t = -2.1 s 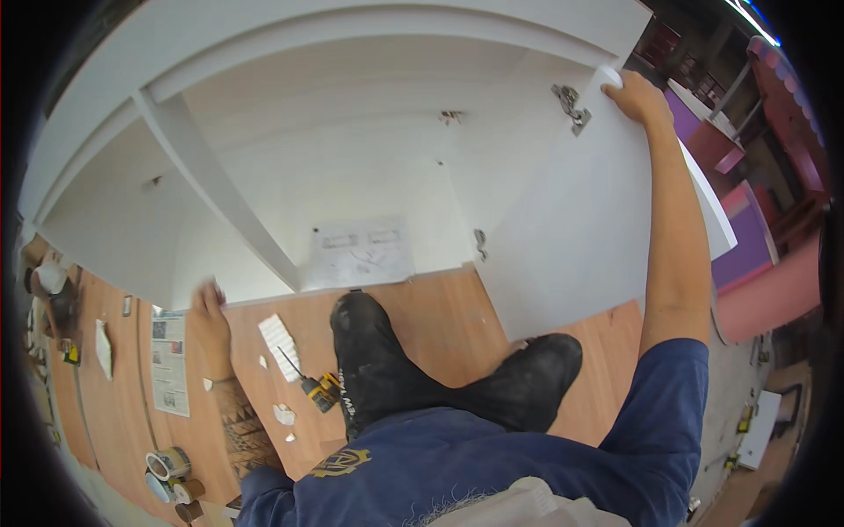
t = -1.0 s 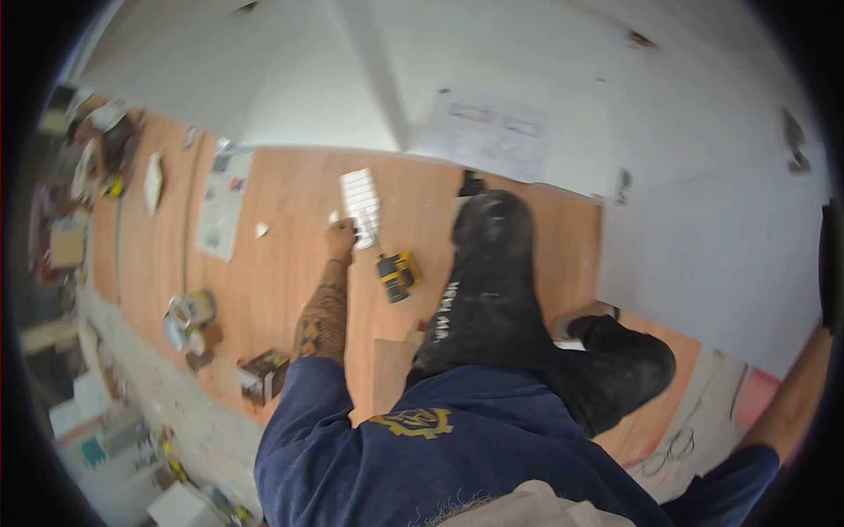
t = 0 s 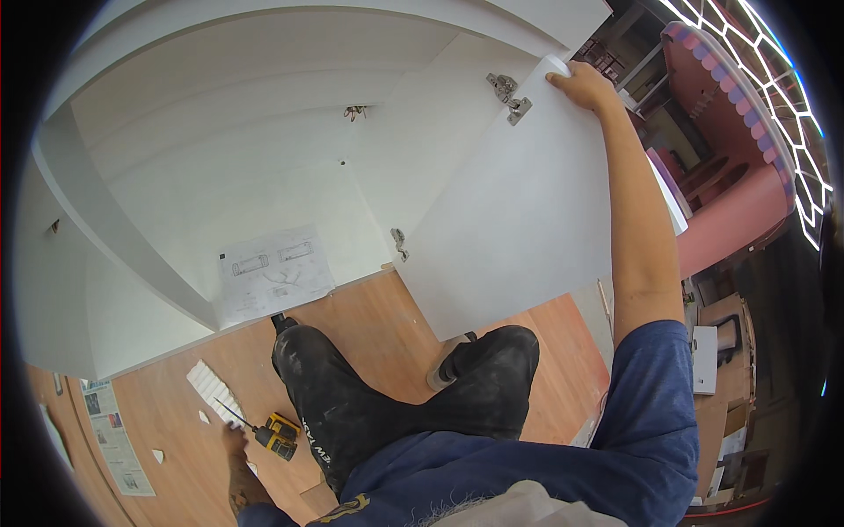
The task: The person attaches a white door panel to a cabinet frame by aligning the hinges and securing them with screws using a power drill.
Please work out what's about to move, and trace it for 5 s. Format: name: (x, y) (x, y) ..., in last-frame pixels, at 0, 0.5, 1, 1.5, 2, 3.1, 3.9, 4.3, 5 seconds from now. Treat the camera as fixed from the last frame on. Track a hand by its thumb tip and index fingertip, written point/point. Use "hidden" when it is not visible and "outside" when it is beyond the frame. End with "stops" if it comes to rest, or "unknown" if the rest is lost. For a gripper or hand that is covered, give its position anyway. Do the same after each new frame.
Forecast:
white cabinet door panel: (527, 217) (527, 214) (535, 212) (540, 215) (536, 206) (521, 184) (525, 188) (533, 189) (535, 192)
yellow and black cordless drill: (276, 436) (279, 431) (280, 422) (272, 369) (328, 165) (381, 115) (385, 110) (397, 112) (401, 113)
left hand: (236, 418)/(230, 408) (295, 432)/(282, 419) (289, 419)/(276, 410) (272, 357)/(260, 334) (343, 163)/(344, 148) (409, 109)/(412, 107) (412, 107)/(416, 109) (425, 110)/(423, 116) (430, 112)/(426, 118)
right hand: (548, 72)/(560, 70) (551, 69)/(565, 70) (549, 70)/(562, 67) (547, 74)/(559, 68) (551, 77)/(560, 71) (562, 82)/(574, 80) stops

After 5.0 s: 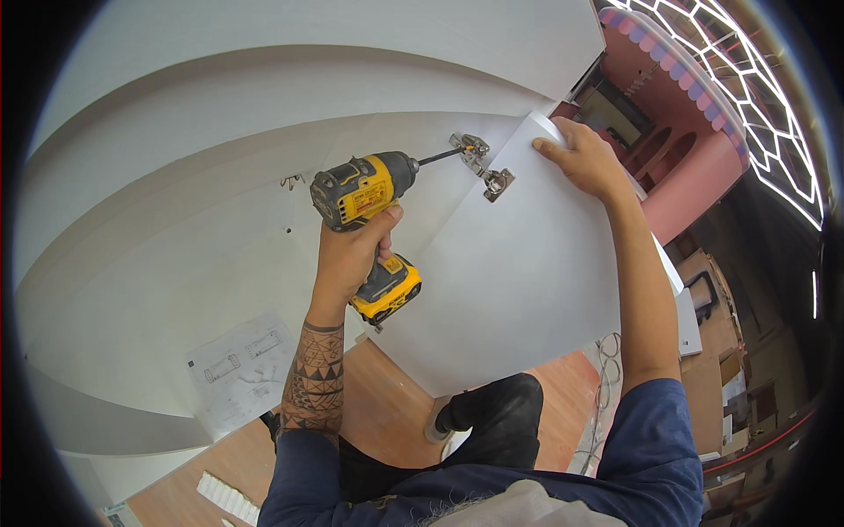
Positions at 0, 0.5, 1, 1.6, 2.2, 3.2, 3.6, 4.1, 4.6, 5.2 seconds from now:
white cabinet door panel: (527, 277) (525, 275) (524, 271) (501, 270) (484, 237) (484, 237) (484, 237) (484, 237) (484, 237) (493, 248)
yellow and black cordless drill: (367, 217) (358, 220) (357, 205) (342, 212) (288, 367) (283, 366) (311, 364) (319, 359) (322, 362) (308, 358)
small metal screw: hidden hidden hidden hidden hidden hidden hidden (403, 285) (410, 296) (364, 264)
left hand: (399, 206)/(393, 209) (392, 210)/(388, 213) (392, 199)/(385, 200) (378, 197)/(375, 203) (302, 342)/(304, 345) (293, 344)/(295, 338) (329, 355)/(330, 348) (337, 353)/(339, 349) (336, 355)/(341, 351) (312, 339)/(323, 338)
right hand: (538, 140)/(547, 128) (536, 142)/(545, 133) (533, 146)/(537, 132) (511, 136)/(518, 121) outside (473, 135)/(466, 131) (405, 283)/(399, 281) (407, 280)/(401, 280) (409, 295)/(398, 296) (466, 345)/(485, 327)

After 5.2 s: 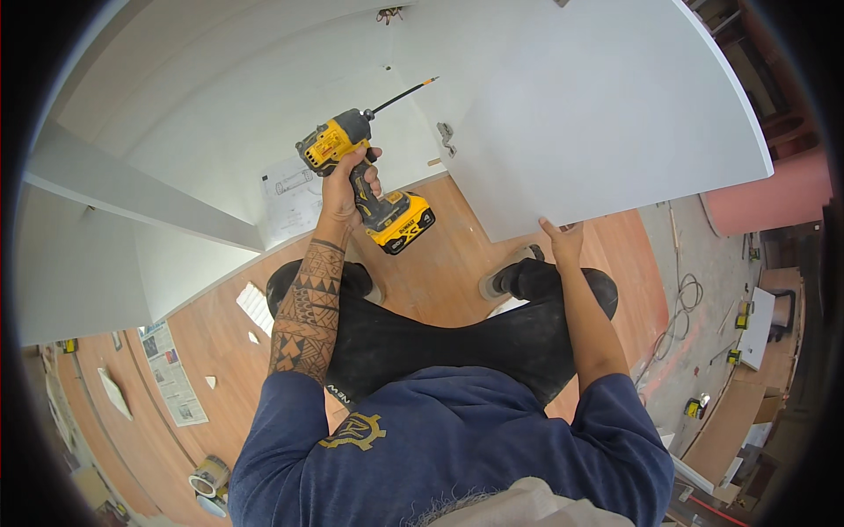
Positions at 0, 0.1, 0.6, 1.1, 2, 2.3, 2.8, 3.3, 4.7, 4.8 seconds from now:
white cabinet door panel: (600, 119) (597, 119) (613, 127) (614, 136) (605, 146) stops
yellow and black cordless drill: (353, 165) (349, 169) (353, 162) (366, 184) (378, 183) (381, 183) stops
small metal screw: (437, 78) (428, 78) (395, 76) (401, 123) (421, 131) (427, 134) (429, 135) (430, 137) hidden hidden
left hand: (361, 145)/(377, 149) (355, 148)/(372, 152) (356, 138)/(372, 141) (368, 163)/(378, 169) (382, 167)/(391, 174) (386, 166)/(395, 174) (389, 166)/(398, 173) stops
right hand: (544, 214)/(571, 204) (529, 214)/(552, 202) (530, 222)/(542, 218) (534, 229)/(550, 223) stops

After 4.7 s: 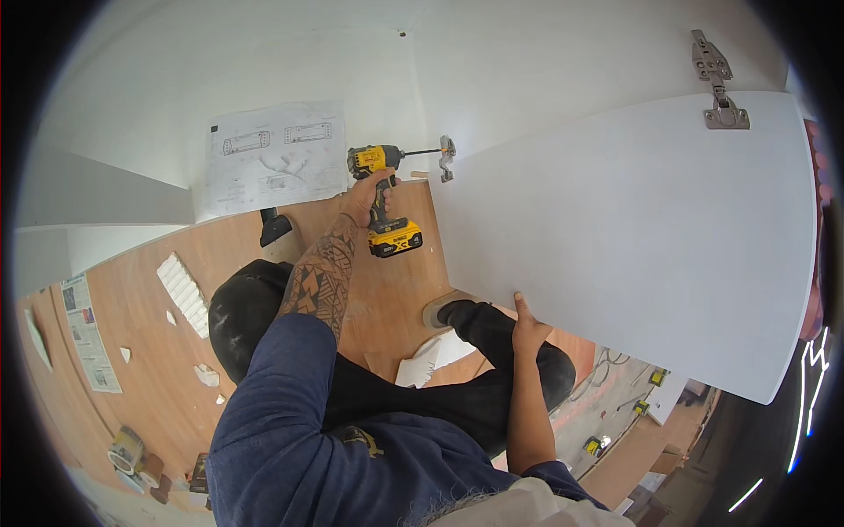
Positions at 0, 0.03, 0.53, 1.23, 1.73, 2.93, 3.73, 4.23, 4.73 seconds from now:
white cabinet door panel: (626, 237) (626, 237) (627, 236) (627, 238) (627, 240) (624, 228) (634, 219) (643, 213) (648, 210)
yellow and black cordless drill: (377, 182) (377, 182) (378, 182) (375, 181) (378, 181) (375, 185) (365, 177) (514, 36) (563, 24)
left hand: (393, 166)/(397, 179) (393, 166)/(397, 179) (393, 167)/(397, 179) (391, 166)/(392, 179) (394, 165)/(396, 178) (389, 169)/(390, 182) (380, 157)/(388, 171) (563, 34)/(556, 30) (619, 44)/(596, 39)

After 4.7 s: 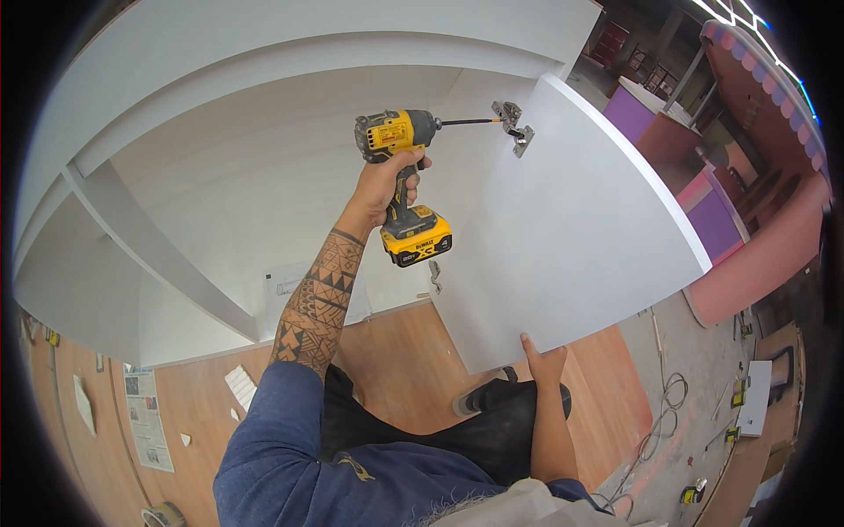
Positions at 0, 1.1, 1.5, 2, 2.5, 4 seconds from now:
white cabinet door panel: (574, 231) (570, 242) (573, 238) (579, 259) (557, 264) (556, 284)
yellow and black cordless drill: (400, 161) (387, 170) (365, 233) (378, 304) (380, 330) (402, 392)
left hand: (420, 154)/(423, 155) (412, 150)/(414, 162) (379, 209)/(392, 222) (387, 288)/(390, 298) (399, 333)/(396, 335) (417, 312)/(413, 308)
right hand: (525, 336)/(540, 328) (522, 342)/(538, 332) (522, 340)/(538, 332) (535, 340)/(551, 331) (539, 349)/(556, 335) (562, 385)/(556, 367)

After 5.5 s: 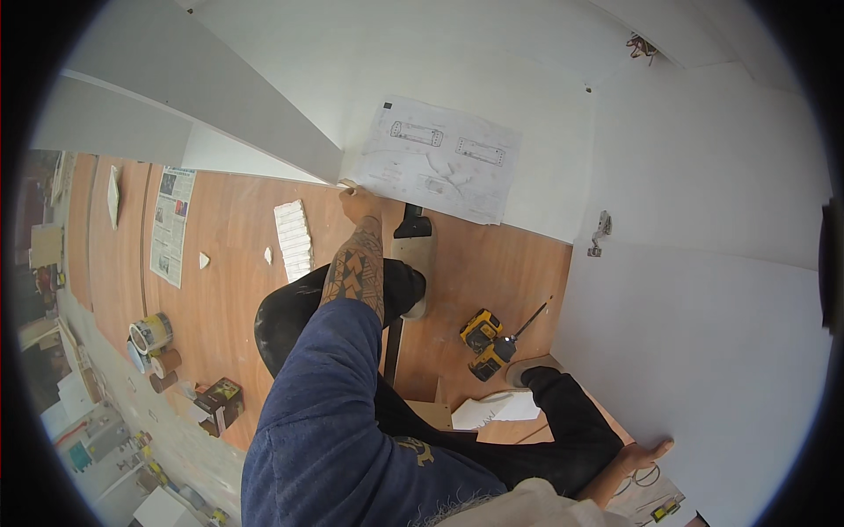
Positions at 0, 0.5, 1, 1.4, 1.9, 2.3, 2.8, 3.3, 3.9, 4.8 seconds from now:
white cabinet door panel: (692, 362) (686, 360) (705, 317) (733, 341) (695, 242) (677, 141) (665, 82) (639, 78) (644, 68) (620, 128)
yellow and black cordless drill: (487, 347) (487, 347) (487, 347) (492, 347) (433, 337) (446, 366) (455, 395) (455, 395) (441, 363) (439, 350)
left hand: (356, 180)/(351, 186) (397, 187)/(378, 169) (458, 257)/(450, 245) (492, 354)/(483, 310) (436, 338)/(430, 317) (437, 350)/(411, 330) (500, 208)/(479, 192) (510, 156)/(484, 160) (509, 171)/(487, 145) (447, 209)/(434, 167)
right hand: (668, 439)/(672, 424) (668, 436)/(671, 425) (660, 400)/(664, 389) (633, 407)/(649, 394) (548, 396)/(605, 364) (523, 333)/(569, 287) (504, 266)/(558, 214) (444, 338)/(462, 316) (441, 352)/(447, 334) (412, 348)/(434, 350)

